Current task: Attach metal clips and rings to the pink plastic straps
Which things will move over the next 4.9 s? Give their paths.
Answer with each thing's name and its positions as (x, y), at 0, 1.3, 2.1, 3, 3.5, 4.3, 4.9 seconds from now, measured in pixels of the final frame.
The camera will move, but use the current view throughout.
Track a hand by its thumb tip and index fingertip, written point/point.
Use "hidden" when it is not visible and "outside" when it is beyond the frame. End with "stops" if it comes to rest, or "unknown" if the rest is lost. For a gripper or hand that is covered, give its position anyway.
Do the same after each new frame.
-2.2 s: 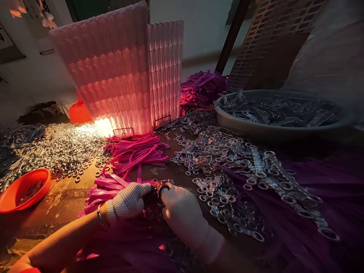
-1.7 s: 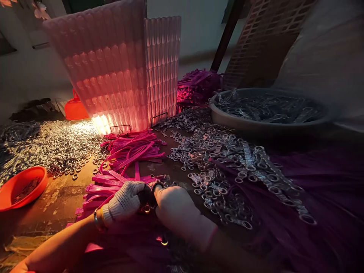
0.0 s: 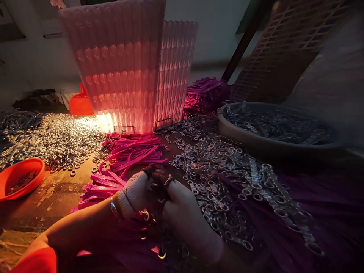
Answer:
pink plastic strap: hidden hidden (122, 191) (156, 184) (153, 185) (147, 195) hidden
bunch of metal clips: (159, 182) (164, 187) (171, 186) (167, 188) (163, 193) (153, 208) hidden
left hand: (160, 166)/(168, 181) (157, 193)/(156, 194) (156, 152)/(156, 155) (157, 201)/(152, 207) (154, 200)/(159, 204) unknown
right hand: (169, 197)/(152, 182) (166, 206)/(162, 207) (184, 201)/(171, 195) (171, 202)/(168, 211) (175, 210)/(167, 205) (163, 216)/(160, 217) (193, 184)/(190, 185)

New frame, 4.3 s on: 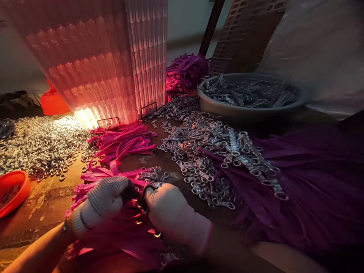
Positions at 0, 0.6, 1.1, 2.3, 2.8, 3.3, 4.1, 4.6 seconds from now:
bunch of metal clips: hidden (177, 161) (176, 164) (154, 174) (155, 176) (158, 180) (157, 176) (152, 176)
right hand: (155, 201)/(153, 202) (181, 165)/(179, 166) (182, 168)/(179, 171) (166, 197)/(156, 195) (163, 191)/(155, 191) (167, 188)/(159, 189) (171, 190)/(163, 189) (167, 195)/(156, 191)

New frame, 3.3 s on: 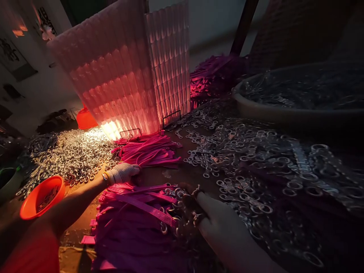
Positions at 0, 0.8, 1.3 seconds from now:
bunch of metal clips: (187, 201) (184, 196) (178, 195)
left hand: (140, 170)/(140, 171) (181, 194)/(174, 207) (168, 209)/(172, 215)
right hand: (198, 213)/(187, 212) (203, 216)/(194, 214) (199, 222)/(184, 214)

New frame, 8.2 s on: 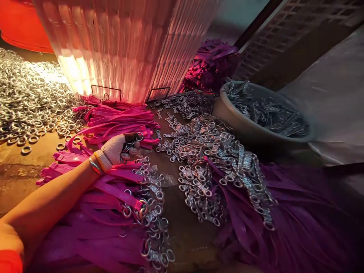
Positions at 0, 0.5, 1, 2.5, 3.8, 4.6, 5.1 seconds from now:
metal clip with ring: (136, 138) (133, 150) hidden (148, 156) (144, 153) (138, 200) (135, 196)

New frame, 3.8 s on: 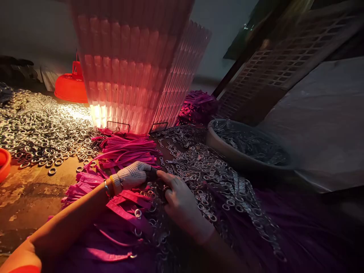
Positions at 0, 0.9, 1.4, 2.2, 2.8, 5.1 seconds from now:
pink plastic strap: hidden (129, 191) (132, 190) (132, 193) (132, 196) (146, 218)
metal clip with ring: (155, 174) (152, 216) (149, 213) (152, 215) (157, 211) hidden
left hand: (154, 179)/(159, 183) (145, 227)/(146, 232) (140, 233)/(146, 237) unknown
right hand: (169, 195)/(155, 186) (166, 236)/(155, 228) (166, 236)/(151, 223) (168, 237)/(158, 237) (163, 228)/(154, 225) (241, 169)/(247, 169)

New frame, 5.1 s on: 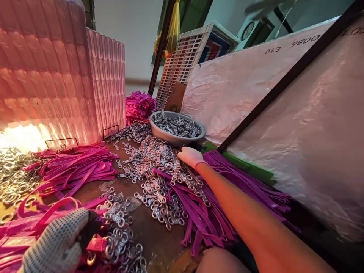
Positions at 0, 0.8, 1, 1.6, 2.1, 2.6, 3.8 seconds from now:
metal clip with ring: (179, 152) (107, 216) (106, 224) (102, 231) (99, 233) (84, 187) (102, 210)
left hand: (84, 231)/(91, 219) (96, 230)/(101, 237) (92, 235)/(96, 246) (90, 236)/(95, 248) (87, 252)/(94, 259) (68, 194)/(83, 197) (101, 210)/(105, 217)
right hand: (174, 152)/(178, 151) (127, 224)/(111, 220) (124, 238)/(117, 237) (118, 227)/(107, 226) (112, 237)/(108, 249) (129, 183)/(124, 172) (99, 227)/(86, 214)

